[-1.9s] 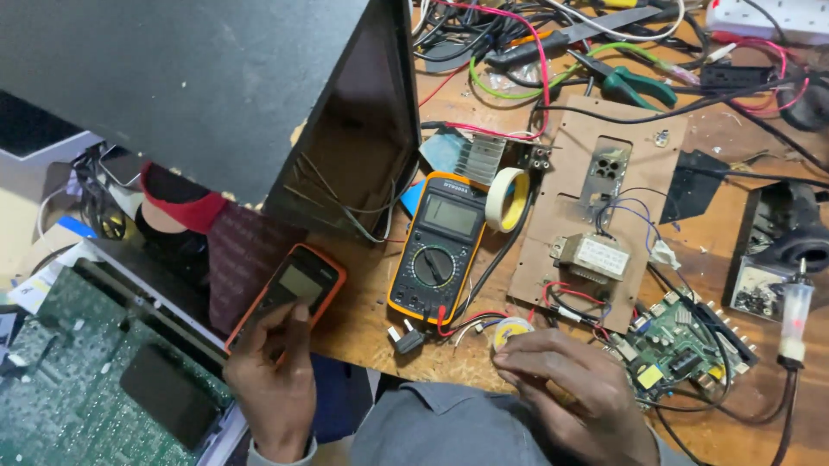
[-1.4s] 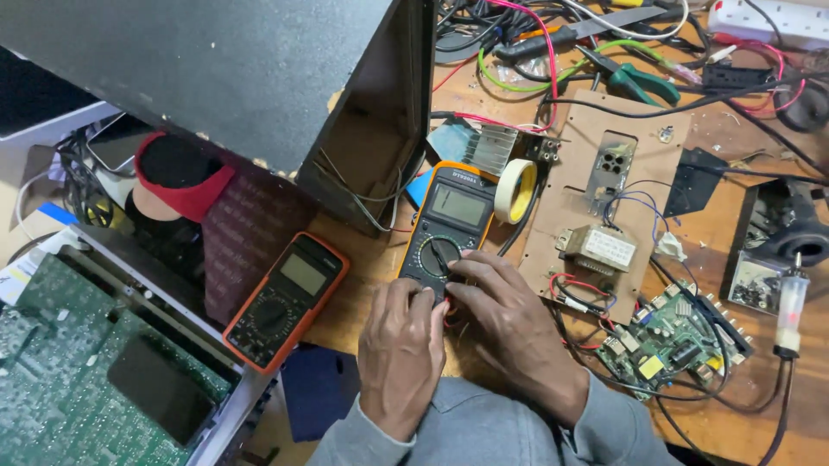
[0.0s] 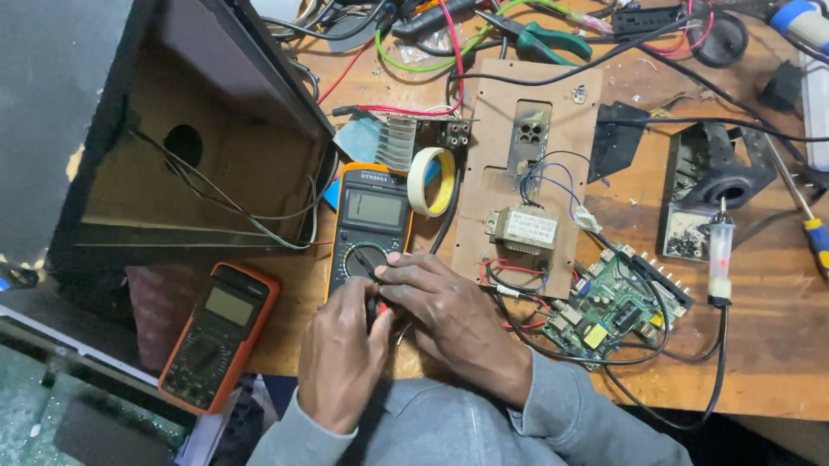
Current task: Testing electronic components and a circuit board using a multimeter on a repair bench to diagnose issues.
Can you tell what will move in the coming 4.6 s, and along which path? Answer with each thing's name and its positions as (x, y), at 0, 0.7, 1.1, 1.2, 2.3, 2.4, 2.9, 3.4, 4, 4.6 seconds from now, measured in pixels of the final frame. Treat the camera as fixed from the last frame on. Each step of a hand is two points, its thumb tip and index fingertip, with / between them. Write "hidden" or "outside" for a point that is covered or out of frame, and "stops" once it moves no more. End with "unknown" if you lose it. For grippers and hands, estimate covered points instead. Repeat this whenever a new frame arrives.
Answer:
red test lead with probe: (525, 350) (525, 350) (525, 350) (525, 350) (404, 324) (392, 329) (404, 332) (398, 335) (407, 306) (547, 335)
black test lead with probe: hidden hidden hidden hidden (375, 303) (376, 302) (382, 295) (381, 298) (484, 263) (636, 212)
left hand: (386, 313)/(372, 306) (390, 312)/(378, 295) (387, 309)/(370, 317) (389, 309)/(371, 319) (398, 314)/(361, 320) (388, 312)/(367, 314) (392, 308)/(366, 329) (392, 310)/(375, 324) (410, 305)/(383, 334) (336, 256)/(334, 246)
right hand: (405, 315)/(374, 286) (414, 325)/(386, 288) (409, 319)/(380, 286) (414, 326)/(379, 284) (462, 270)/(444, 248) (403, 304)/(385, 271) (402, 294)/(373, 260) (398, 303)/(370, 264) (401, 297)/(374, 268) (629, 216)/(617, 165)

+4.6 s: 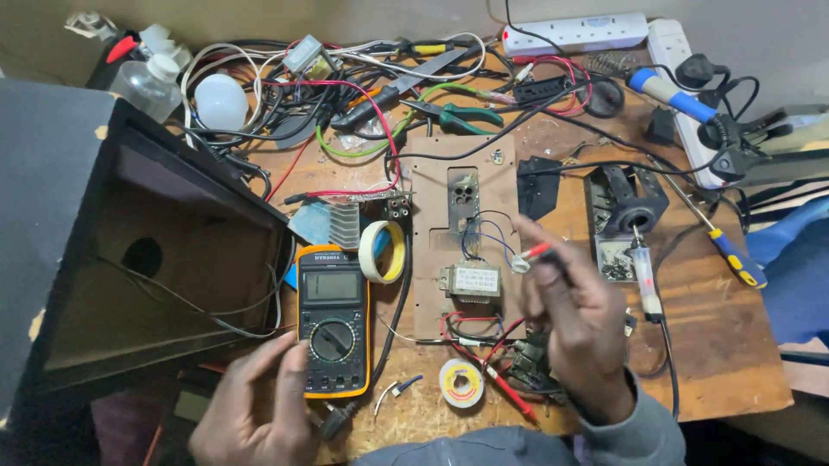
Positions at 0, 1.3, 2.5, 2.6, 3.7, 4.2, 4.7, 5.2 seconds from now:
red-orange multimeter: (189, 412) (421, 261) (402, 203) (402, 204) (391, 208) (383, 195) (371, 186) (375, 192)
black test lead with probe: (547, 263) (526, 262) (491, 270) (489, 269) (476, 290) (458, 277) (448, 266) (450, 282)
left hand: (293, 344)/(291, 334) (405, 251)/(401, 214) (411, 226)/(371, 189) (412, 225)/(369, 187) (452, 253)/(383, 194) (435, 240)/(351, 173) (429, 242)/(334, 175) (438, 258)/(337, 190)
right hand: (539, 268)/(526, 224) (537, 266)/(523, 240) (493, 263)/(505, 259) (493, 263)/(504, 261) (524, 253)/(518, 231) (486, 273)/(498, 244) (474, 274)/(481, 261) (470, 279)/(475, 269)

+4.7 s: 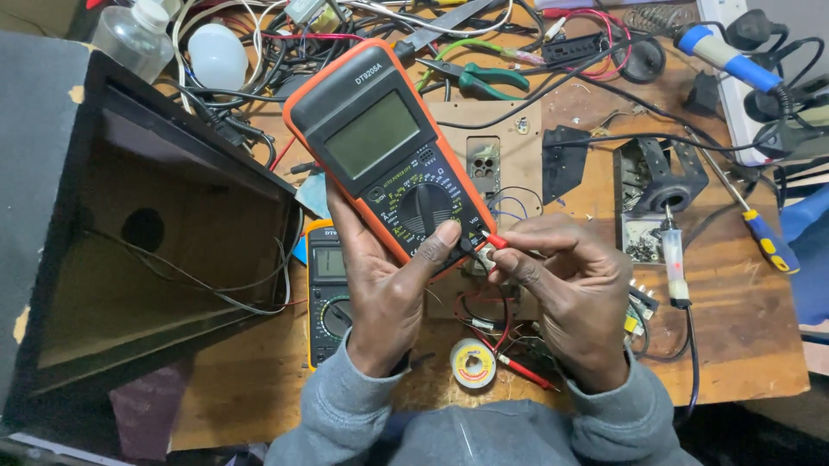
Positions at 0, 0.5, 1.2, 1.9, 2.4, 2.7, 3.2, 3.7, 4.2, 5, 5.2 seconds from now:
red-orange multimeter: (390, 160) (393, 167) (394, 184) (334, 63) (316, 50) (326, 61) (346, 87) stops
red test lead with probe: (518, 366) (520, 368) (514, 364) (554, 333) (576, 365) (621, 356) (653, 441) (162, 334) (551, 379) (593, 295) (586, 296)
black test lead with probe: (471, 251) (474, 269) (442, 233) (416, 204) (483, 208) (614, 412) (431, 395) (120, 367) (487, 402) (473, 317) (473, 319)
left hand: (453, 225)/(345, 145) (462, 243)/(349, 162) (478, 275)/(387, 184) (385, 118)/(289, 43) (364, 92)/(261, 37) (361, 115)/(294, 49) (440, 272)/(475, 262) (216, 391)/(265, 363) (497, 420)/(486, 375) (337, 120)/(348, 112) (339, 119)/(348, 110)
right hand: (498, 258)/(506, 245) (493, 264)/(499, 254) (491, 294)/(491, 258) outside/(576, 344) (754, 393)/(787, 313) (786, 446)/(692, 378) outside/(661, 440) outside (522, 371)/(468, 377) (564, 281)/(524, 295) (557, 284)/(517, 300)

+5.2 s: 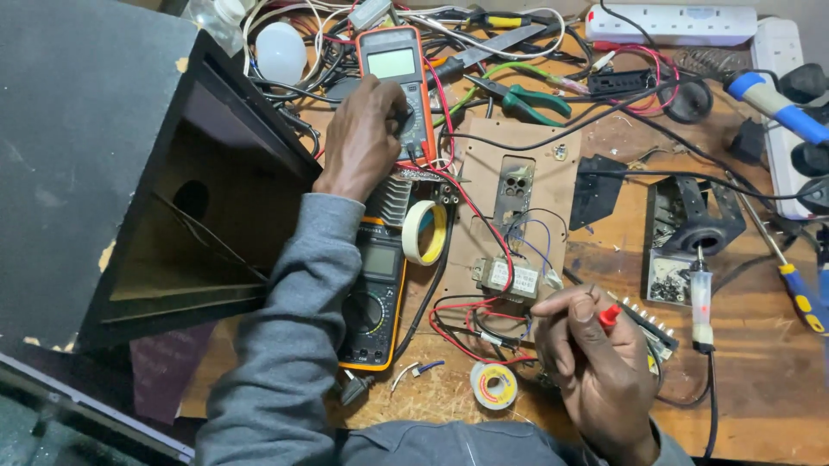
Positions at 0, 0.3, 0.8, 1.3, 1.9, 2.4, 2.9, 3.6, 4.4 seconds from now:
red test lead with probe: (609, 316) (598, 320) (591, 325) (591, 340) (610, 331) (619, 332) (611, 317) (616, 331) (602, 332)
left hand: (385, 121)/(395, 113) (393, 114)/(387, 109) (397, 104)/(375, 118) (403, 121)/(381, 131) (391, 119)/(395, 114) (388, 110)/(387, 106) (409, 113)/(390, 127) stops
right hand: (581, 300)/(538, 311) (570, 305)/(531, 319) (561, 312)/(525, 326) (561, 327)/(523, 342) (582, 315)/(541, 329) (593, 315)/(550, 329) (582, 304)/(543, 319) (588, 317)/(548, 332) (576, 319)/(535, 330)

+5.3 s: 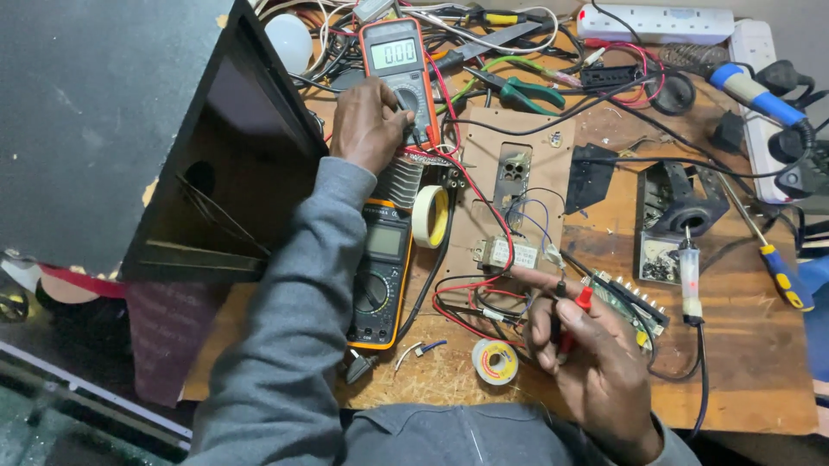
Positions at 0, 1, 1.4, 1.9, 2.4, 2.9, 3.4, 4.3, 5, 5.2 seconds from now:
red test lead with probe: (579, 308) (650, 347) (601, 330) (670, 329) (558, 334) (538, 329) (611, 265) (619, 283) (634, 289) (600, 304)
black test lead with probe: (558, 311) (446, 320) (457, 324) (450, 316) (433, 315) (430, 314) (430, 325) (389, 314) (285, 259) (283, 258)
blue transformer wires with white connector: (544, 238) (544, 238) (544, 238) (551, 235) (513, 247) (514, 250) (509, 243) (482, 236) (454, 227) (555, 238)
left hand: (413, 108)/(397, 107) (446, 301)/(472, 286) (486, 316)/(497, 305) (478, 311)/(485, 295) (475, 299)/(481, 290) (470, 297)/(471, 301) (468, 303)/(467, 307) (423, 283)/(424, 288) (349, 262)/(354, 262) (347, 264)/(349, 261)
right hand: (570, 305)/(524, 274) (606, 330)/(604, 311) (575, 322)/(574, 309) (613, 277)/(666, 279) (515, 309)/(511, 301) (512, 312)/(509, 284) (580, 233)/(588, 222) (584, 235)/(596, 245) (602, 246)/(612, 258) (624, 248)/(635, 253)

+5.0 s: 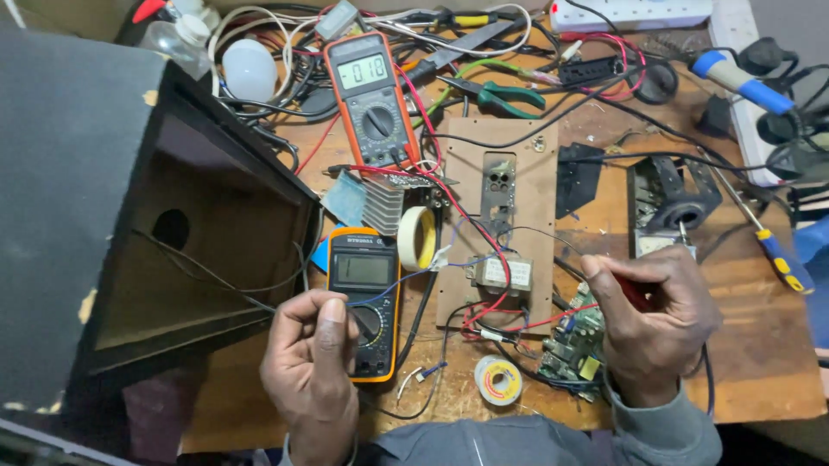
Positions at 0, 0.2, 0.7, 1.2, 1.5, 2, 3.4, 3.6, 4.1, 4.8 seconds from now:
red test lead with probe: (633, 295) (599, 312) (516, 377) (321, 322) (374, 320) (303, 273) (318, 262) stops
black test lead with probe: (266, 308) (265, 305) (459, 351) (445, 372) (456, 374) (291, 340) (316, 350) stops
blue transformer wires with white connector: (438, 260) (558, 267) stops
left hand: (333, 305)/(339, 302) (332, 304)/(334, 299) (473, 404)/(492, 384) (352, 377)/(394, 369) (407, 370)/(443, 366) (314, 323)/(300, 288) (464, 324)/(476, 343) (467, 328)/(472, 340) (473, 330)/(469, 330) (468, 329)/(469, 297)
right hand: (595, 254)/(607, 266) (618, 254)/(631, 258) (455, 417)/(454, 426) (550, 335)/(544, 322) (520, 383)/(507, 384) (536, 373)/(525, 366) (507, 364)/(516, 354) (545, 346)/(546, 337) (511, 309)/(515, 310) (524, 299)/(528, 254)

